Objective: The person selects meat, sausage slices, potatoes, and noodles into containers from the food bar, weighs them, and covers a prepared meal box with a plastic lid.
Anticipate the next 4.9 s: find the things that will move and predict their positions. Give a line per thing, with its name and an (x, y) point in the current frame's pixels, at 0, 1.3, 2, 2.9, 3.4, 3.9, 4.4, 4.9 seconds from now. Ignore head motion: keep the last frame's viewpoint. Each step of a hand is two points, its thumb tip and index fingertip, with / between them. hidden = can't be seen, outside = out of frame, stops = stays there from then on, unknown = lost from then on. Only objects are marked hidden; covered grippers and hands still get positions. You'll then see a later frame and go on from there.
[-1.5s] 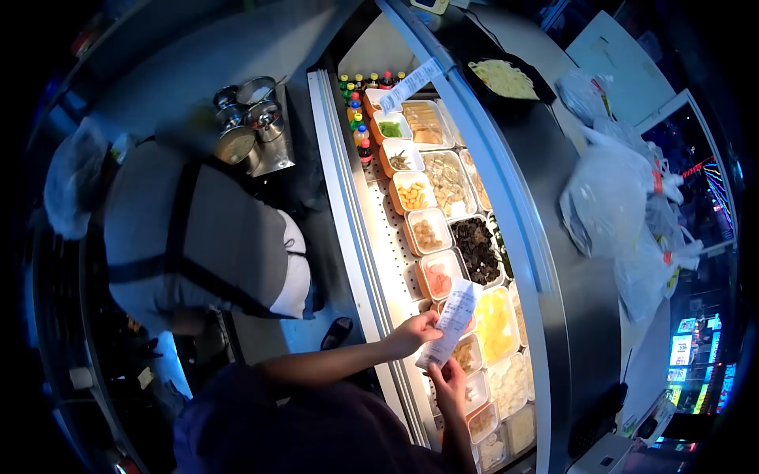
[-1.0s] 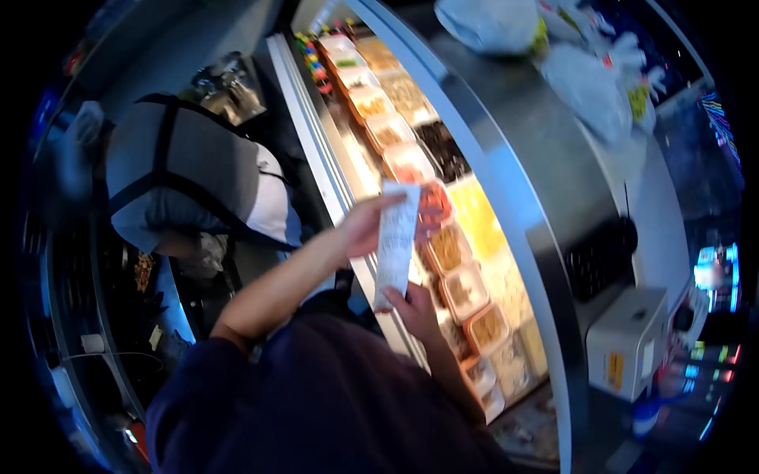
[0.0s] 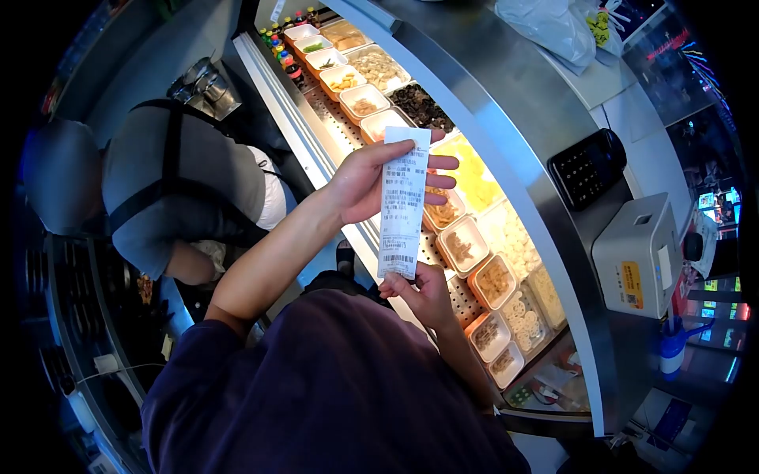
white paper order receipt: (403, 204) (352, 162) (157, 221) (239, 423) (239, 440) (232, 437) stops
gray cleaning cloth: hidden hidden (128, 336) (173, 366) (189, 370) stops
left hand: (410, 139)/(441, 137) (337, 100)/(373, 92) (131, 210)/(144, 191) (234, 423)/(235, 420) (243, 441)/(243, 448) (171, 357)/(169, 355) (142, 319)/(142, 318) (138, 306)/(142, 305)
right hand: (390, 275)/(384, 274) (439, 263)/(430, 273) (174, 241)/(178, 244) (184, 362)/(173, 355) (175, 362)/(173, 359) (144, 318)/(146, 316) (125, 273)/(126, 272) (139, 245)/(135, 245)

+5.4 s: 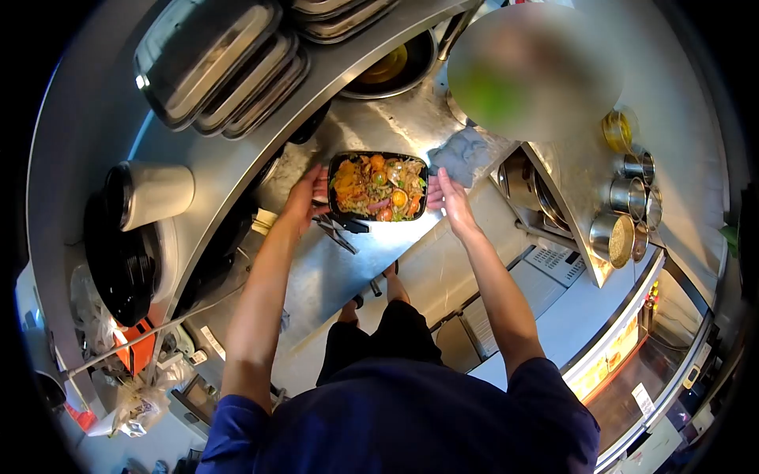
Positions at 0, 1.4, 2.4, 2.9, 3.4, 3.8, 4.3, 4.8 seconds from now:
black meal box filled with food: (378, 186) (240, 336) (240, 336) (240, 336) (240, 336) (240, 336) (236, 344) (236, 342)
gray cleaning cloth: (283, 320) (283, 320) (283, 320) (283, 320) (283, 320) (275, 306) (287, 281) (287, 281)
small gray wiping rag: (460, 156) hidden (369, 212) (388, 124) (403, 134) (399, 148) stops
left hand: (318, 166)/(329, 176) (211, 356)/(213, 351) (339, 264)/(356, 248) (338, 266)/(355, 252) (335, 255)/(349, 233) (262, 379)/(258, 373) (173, 374)/(167, 368) (163, 331)/(159, 326)
right hand: (443, 168)/(428, 181) (293, 307)/(285, 298) (371, 221)/(365, 207) (387, 123)/(398, 115) (402, 132)/(415, 119) (283, 324)/(270, 314) (212, 369)/(208, 362) (263, 383)/(262, 376)

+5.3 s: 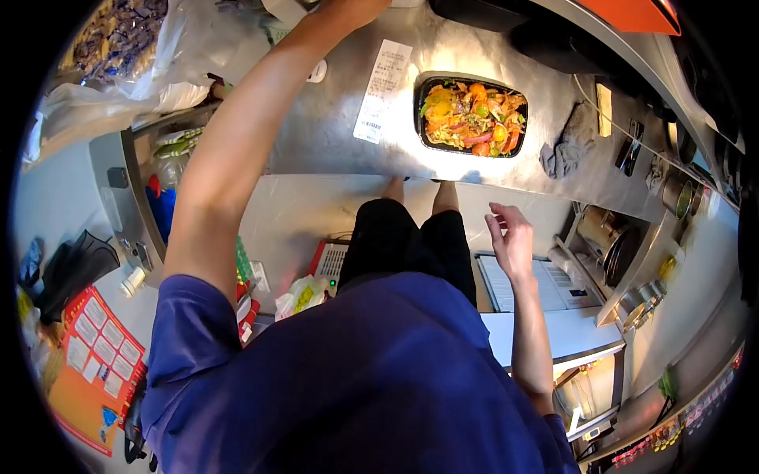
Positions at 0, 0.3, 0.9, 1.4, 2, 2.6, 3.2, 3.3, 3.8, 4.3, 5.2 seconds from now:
black meal box filled with food: (473, 118) (473, 118) (473, 118) (473, 118) (473, 118) (473, 118) (473, 118) (473, 118) (473, 118) (473, 118) (470, 134)
clear plastic lid: hidden hidden (406, 105) (453, 189) (499, 132) (479, 125) (475, 125) (474, 126) stops
left hand: outside outside (291, 154)/(279, 153) (390, 188)/(390, 172) (472, 117)/(466, 102) (427, 113)/(421, 97) (416, 113)/(414, 99) (415, 115)/(412, 103) (420, 122)/(413, 105) (414, 113)/(408, 101) (421, 129)/(427, 98)
right hand: (490, 218)/(493, 208) (478, 212)/(481, 200) (472, 208)/(482, 185) (508, 189)/(505, 181) (546, 127)/(542, 125) (532, 133)/(530, 127) (530, 137)/(529, 122) (529, 140)/(528, 125) (533, 142)/(536, 126) (533, 133)/(534, 116) (515, 177)/(523, 117)

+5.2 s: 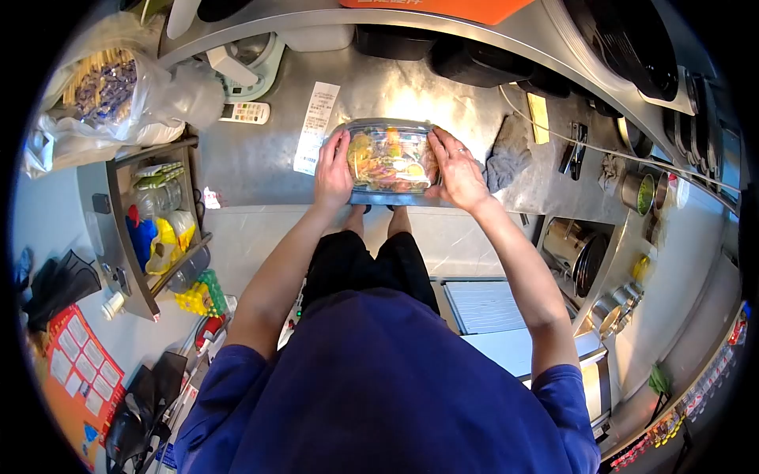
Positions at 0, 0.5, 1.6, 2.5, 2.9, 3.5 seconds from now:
black meal box filled with food: (388, 159) (390, 160) (388, 158) (389, 153) (382, 157) (430, 151)
clear plastic lid: (388, 155) (390, 158) (388, 155) (389, 152) (382, 156) (430, 149)
left hand: (343, 159)/(345, 131) (368, 189)/(386, 137) (364, 190)/(399, 136) (348, 158)/(344, 153) (262, 165)/(255, 154) (70, 162)/(69, 159)
right hand: (435, 193)/(435, 136) (426, 195)/(437, 134) (415, 195)/(427, 129) (354, 189)/(356, 122) (349, 193)/(340, 129) (428, 183)/(447, 118)

